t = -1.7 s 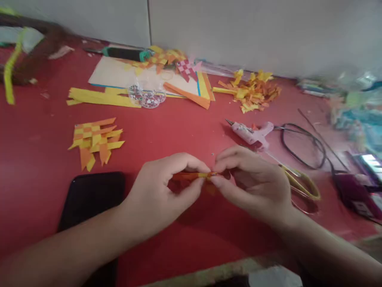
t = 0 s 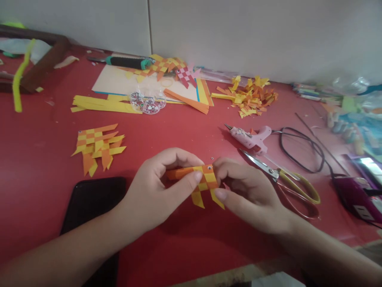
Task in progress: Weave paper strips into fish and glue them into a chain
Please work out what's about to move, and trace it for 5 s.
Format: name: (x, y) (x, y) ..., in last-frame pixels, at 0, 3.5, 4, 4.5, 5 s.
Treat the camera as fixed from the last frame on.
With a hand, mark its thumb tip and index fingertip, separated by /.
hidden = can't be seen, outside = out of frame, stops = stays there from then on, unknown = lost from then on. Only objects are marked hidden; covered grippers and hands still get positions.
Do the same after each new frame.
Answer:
orange and yellow woven paper fish: (203, 179) (195, 168) (194, 168) (194, 170) (188, 163)
pink hot glue gun: (250, 140) hidden hidden (256, 168) (242, 141)
left hand: (200, 171)/(199, 171) (188, 169)/(186, 172) (189, 168)/(186, 172) (188, 167)/(188, 170) (189, 162)/(182, 164)

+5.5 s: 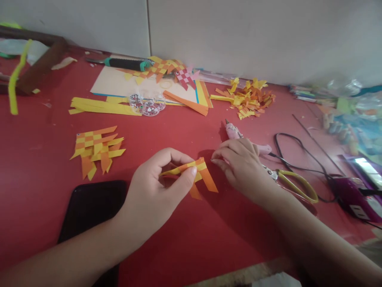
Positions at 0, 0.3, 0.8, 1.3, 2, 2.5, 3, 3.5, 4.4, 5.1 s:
orange and yellow woven paper fish: (194, 171) (197, 172) (197, 173) (196, 173) (190, 168) (193, 171) (204, 182) stops
tiny googly eye: (211, 160) (213, 162) (212, 161) (213, 159) (228, 171) (225, 171) (218, 176) (215, 177) (217, 182) (218, 182)
left hand: (193, 169)/(190, 170) (195, 170)/(193, 174) (195, 172)/(193, 175) (196, 172)/(193, 175) (190, 164)/(185, 168) (193, 168)/(189, 170) (202, 184)/(202, 184) (202, 185)/(203, 186) (200, 186)/(208, 189) (199, 185)/(208, 186)
right hand: (218, 156)/(216, 161) (217, 158)/(216, 165) (216, 162)/(214, 168) (218, 158)/(212, 161) (231, 166)/(229, 170) (228, 166)/(227, 171) (221, 172)/(221, 172) (219, 175)/(220, 176) (219, 179)/(217, 183) (218, 183)/(219, 178)

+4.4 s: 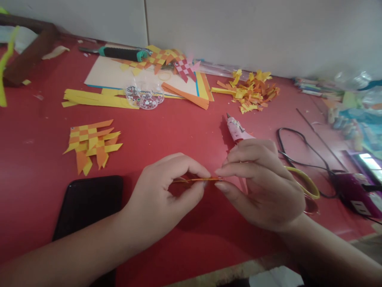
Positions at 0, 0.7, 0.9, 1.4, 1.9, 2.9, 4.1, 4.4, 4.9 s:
orange and yellow woven paper fish: (202, 179) (201, 180) (202, 179) (201, 179) (201, 166) (60, 115) (165, 125) (155, 132) (165, 133)
pink hot glue gun: (238, 132) (238, 132) (238, 132) (238, 132) (238, 132) (241, 139) (265, 134) (265, 134) (256, 132)
tiny googly eye: (217, 177) (219, 178) (219, 178) (219, 177) (210, 156) hidden hidden hidden hidden
left hand: (199, 181)/(207, 185) (198, 181)/(207, 182) (198, 180)/(207, 183) (200, 181)/(207, 182) (199, 166)/(191, 155) (62, 119)/(45, 105) (172, 130)/(156, 123) (168, 137)/(157, 129) (173, 140)/(165, 135)
right hand: (219, 175)/(217, 178) (217, 179)/(219, 174) (217, 180)/(220, 173) (218, 179)/(220, 171) (260, 160)/(261, 174) (261, 140)/(250, 133) (184, 144)/(177, 140) (273, 118)/(261, 115) (268, 134)/(259, 125)

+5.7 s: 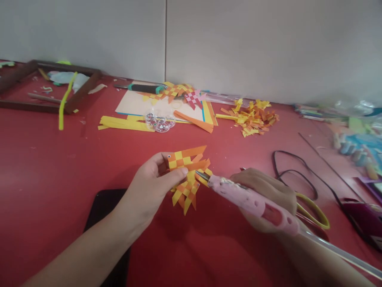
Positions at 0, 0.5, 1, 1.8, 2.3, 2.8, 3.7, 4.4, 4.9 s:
orange and yellow woven paper fish: (180, 161) (184, 163) (186, 165) (179, 159) (176, 155) (174, 153) (186, 164) (187, 167) (186, 168)
pink hot glue gun: (251, 202) (249, 202) (249, 201) (266, 175) (257, 156) (266, 162) stops
orange and yellow woven paper fish: (202, 171) (202, 171) (202, 171) (202, 171) (202, 171) (201, 175) (214, 187) stops
left hand: (188, 167)/(182, 161) (193, 170)/(184, 161) (194, 171)/(185, 163) (188, 166)/(180, 160) (182, 163)/(173, 160) (181, 159)/(171, 158) (197, 171)/(188, 163) (197, 173)/(188, 166) (199, 176)/(188, 163)
right hand: (240, 194)/(233, 188) (240, 194)/(237, 191) (241, 195)/(240, 194) (262, 175)/(256, 170) (265, 152)/(250, 149) (199, 171)/(198, 164) (210, 171)/(215, 157) (207, 173)/(212, 157) (206, 174)/(212, 158)

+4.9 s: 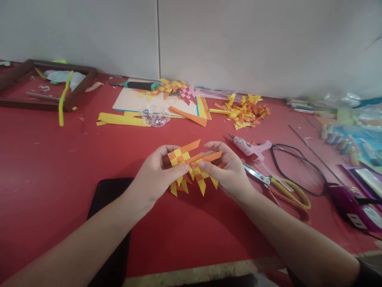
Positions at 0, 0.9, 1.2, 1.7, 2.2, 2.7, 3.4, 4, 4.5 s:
orange and yellow woven paper fish: (180, 157) (182, 162) (182, 166) (183, 165) (182, 157) (182, 160) stops
left hand: (191, 163)/(182, 153) (194, 167)/(185, 152) (194, 170)/(188, 153) (195, 172)/(189, 152) (192, 164)/(182, 145) (192, 164)/(183, 147) (193, 167)/(184, 146) (195, 171)/(182, 145) (195, 173)/(180, 143)
right hand: (198, 162)/(204, 149) (203, 166)/(217, 154) (204, 171)/(221, 161) (205, 171)/(222, 161) (200, 168)/(209, 149) (200, 167)/(207, 150) (200, 167)/(207, 150) (198, 171)/(208, 152) (199, 171)/(206, 152)

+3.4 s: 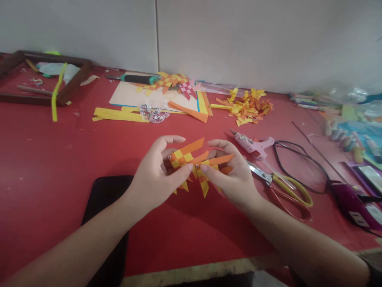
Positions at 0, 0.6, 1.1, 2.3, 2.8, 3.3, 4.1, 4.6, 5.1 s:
orange and yellow woven paper fish: (182, 159) (182, 160) (181, 160) (182, 154) (179, 157) (179, 157) (179, 157) (179, 155) (186, 150)
left hand: (193, 165)/(183, 143) (195, 169)/(182, 141) (195, 171)/(179, 140) (191, 157)/(180, 139) (198, 165)/(181, 142) (198, 164)/(179, 140) (195, 162)/(178, 138) (192, 157)/(175, 137) (167, 137)/(161, 133)
right hand: (200, 164)/(208, 147) (199, 168)/(209, 149) (199, 169)/(207, 149) (200, 161)/(209, 148) (197, 168)/(206, 148) (196, 167)/(205, 148) (195, 163)/(202, 147) (196, 161)/(203, 147) (201, 156)/(208, 145)

